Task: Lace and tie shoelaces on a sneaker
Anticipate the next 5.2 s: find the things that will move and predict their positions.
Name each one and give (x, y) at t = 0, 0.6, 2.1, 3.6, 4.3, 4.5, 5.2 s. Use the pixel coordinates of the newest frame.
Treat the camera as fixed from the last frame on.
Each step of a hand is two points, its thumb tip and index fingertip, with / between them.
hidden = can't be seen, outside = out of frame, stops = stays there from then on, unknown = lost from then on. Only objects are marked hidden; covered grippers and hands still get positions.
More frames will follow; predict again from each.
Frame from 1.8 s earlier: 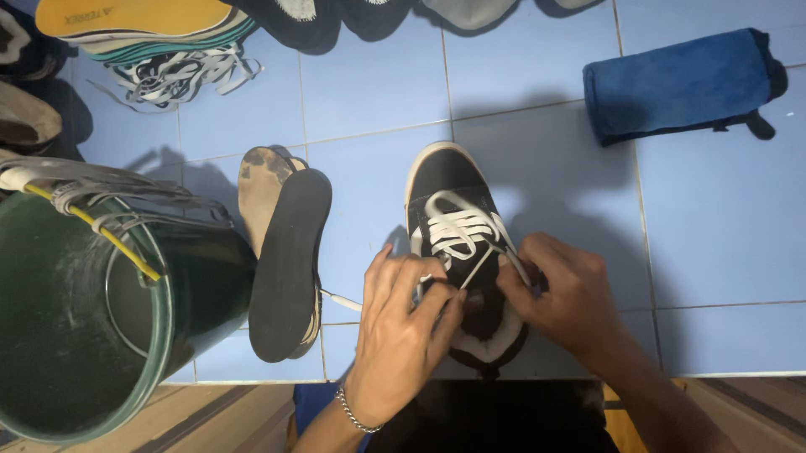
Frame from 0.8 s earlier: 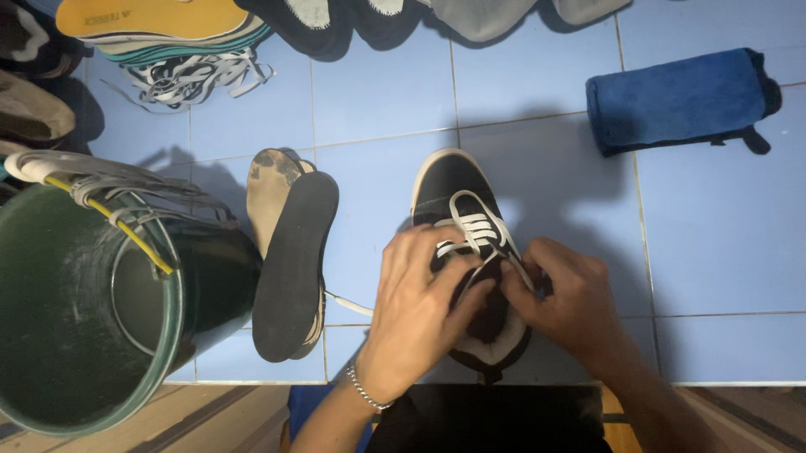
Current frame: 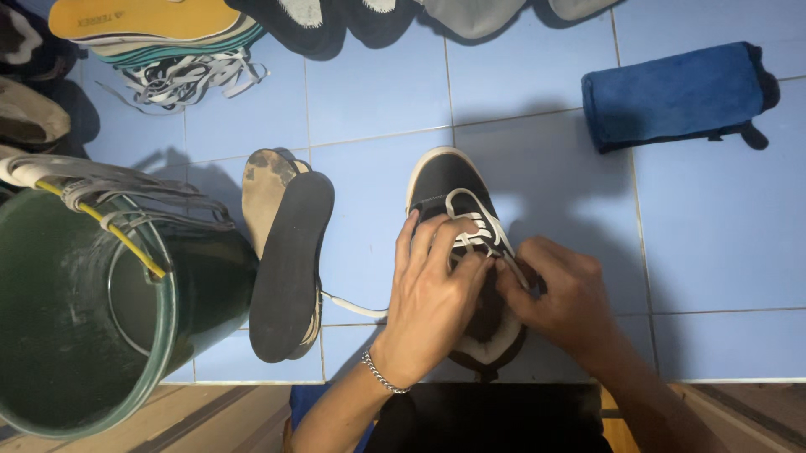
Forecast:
left hand: (486, 264)/(477, 265) (478, 269)/(464, 274) (481, 223)/(483, 221) (472, 227)/(477, 223) stops
right hand: (496, 262)/(523, 283) (507, 260)/(537, 286) (500, 258)/(493, 252) (494, 264)/(471, 260) (489, 271)/(478, 282) (483, 277)/(470, 283) (478, 285)/(470, 271)

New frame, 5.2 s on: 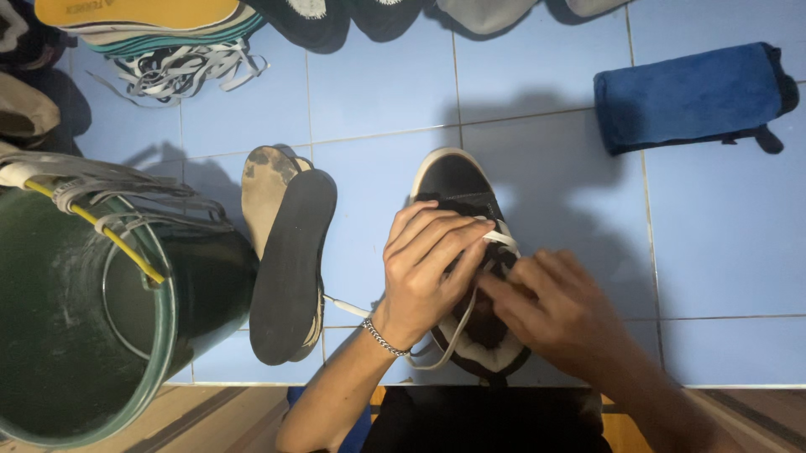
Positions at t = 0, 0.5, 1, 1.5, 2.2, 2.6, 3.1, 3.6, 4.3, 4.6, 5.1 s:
white shoelace: (499, 240) (496, 236) (492, 232) (479, 232) (474, 233) (472, 233) (468, 236) stops
left hand: (483, 231)/(489, 230) (489, 230)/(491, 225) (489, 231)/(489, 215) (489, 261)/(473, 242) (474, 266)/(471, 280) (478, 267)/(468, 290) (475, 271)/(463, 291) (484, 274)/(472, 287) (470, 275)/(457, 297) (467, 281)/(454, 301) (463, 284)/(450, 300)
right hand: (488, 292)/(479, 277) (507, 269)/(484, 258) (523, 263)/(541, 257) (521, 232)/(518, 229) (518, 233)/(518, 231) (516, 225)/(518, 227) (516, 221)/(518, 227) (500, 241)/(502, 237) (509, 230)/(507, 233) stops

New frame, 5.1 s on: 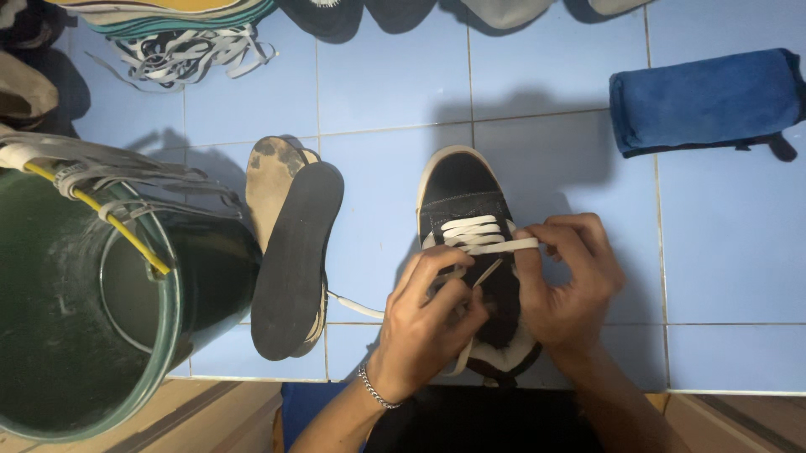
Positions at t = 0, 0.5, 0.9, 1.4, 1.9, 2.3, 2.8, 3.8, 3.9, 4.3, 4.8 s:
left hand: (477, 284)/(463, 300) (502, 283)/(487, 259) (485, 274)/(480, 274) (491, 277)/(486, 274) (489, 273)/(479, 286) (479, 274)/(472, 297) (480, 281)/(465, 301) (496, 256)/(499, 256) (498, 257)/(495, 264) (492, 263)/(494, 268) (493, 263)/(493, 253)
right hand: (524, 233)/(525, 232) (522, 236)/(523, 236) (525, 239)/(524, 243) (524, 237)/(523, 241) (524, 240)/(520, 244) (528, 246)/(522, 246) (527, 244)/(527, 250) (517, 257)/(509, 251) (516, 252)/(511, 250) (522, 250)/(507, 256) (530, 259)/(524, 255)

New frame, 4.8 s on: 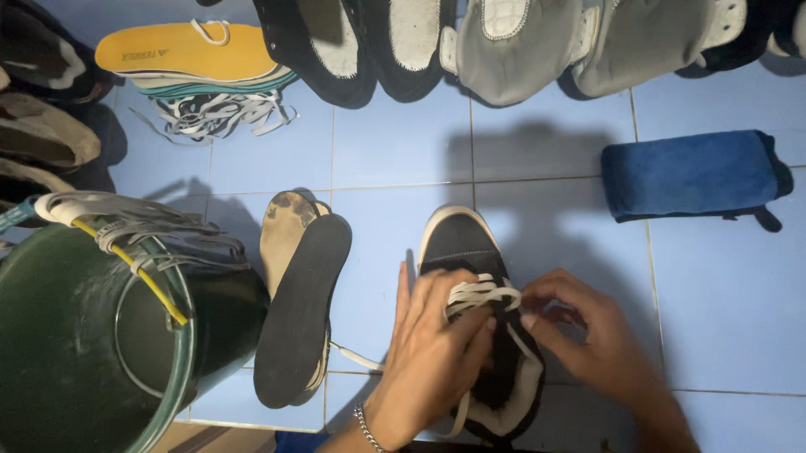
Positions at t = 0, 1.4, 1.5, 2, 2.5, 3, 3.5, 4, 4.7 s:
left hand: (489, 322)/(490, 312) (490, 320)/(493, 314) (490, 317)/(493, 318) (505, 316)/(498, 316) (499, 316)/(492, 316) (491, 315)/(492, 310) (482, 323)/(486, 320) (484, 324)/(481, 326) (486, 327)/(477, 333)
right hand: (526, 318)/(521, 313) (529, 307)/(523, 309) (518, 325)/(518, 320) (514, 307)/(515, 308) (527, 315)/(520, 301) (533, 305)/(531, 304) (516, 299)/(514, 297) (495, 326)/(528, 311) (503, 327)/(531, 329)

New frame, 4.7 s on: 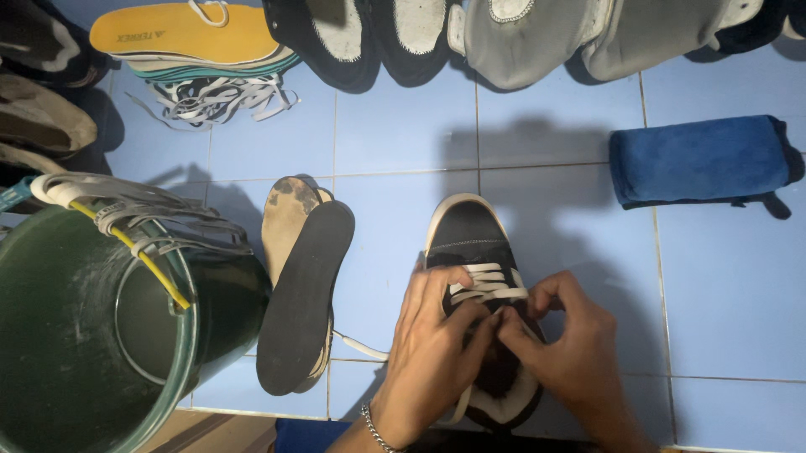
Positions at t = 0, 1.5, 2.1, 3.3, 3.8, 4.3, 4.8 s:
white shoelace: (486, 287) (479, 293) (476, 297) (469, 301) (483, 290) (485, 285) (481, 283)
left hand: (494, 313)/(484, 318) (470, 355)/(463, 355) (457, 372)/(450, 373) (469, 376)/(439, 346) (436, 351)/(420, 357) (479, 362)/(457, 307) (438, 352)/(451, 308)
right hand: (509, 313)/(538, 315) (513, 308)/(532, 326) (509, 311)/(529, 324) (527, 339)/(534, 330) (536, 328)/(547, 330) (514, 325)/(503, 300) (527, 315)/(513, 292)

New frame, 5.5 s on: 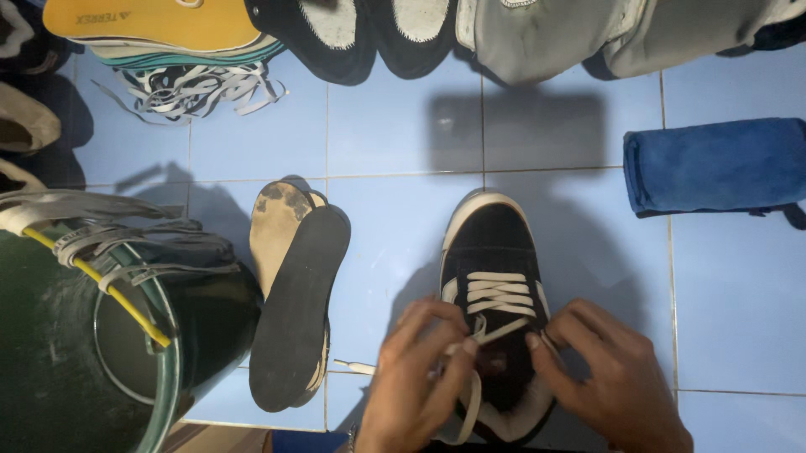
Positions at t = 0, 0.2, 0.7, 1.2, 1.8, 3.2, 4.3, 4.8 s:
left hand: (469, 339)/(461, 352) (453, 331)/(453, 346) (442, 314)/(443, 330) (435, 307)/(428, 329) (418, 301)/(411, 328) (464, 324)/(462, 290) (448, 338)/(436, 314) (455, 318)/(462, 312)
right hand: (535, 333)/(559, 356) (541, 329)/(564, 355) (529, 338)/(539, 336) (484, 341)/(470, 332) (531, 348)/(538, 349) (534, 344)/(532, 307) (569, 348)/(554, 325) (523, 330)/(519, 319)

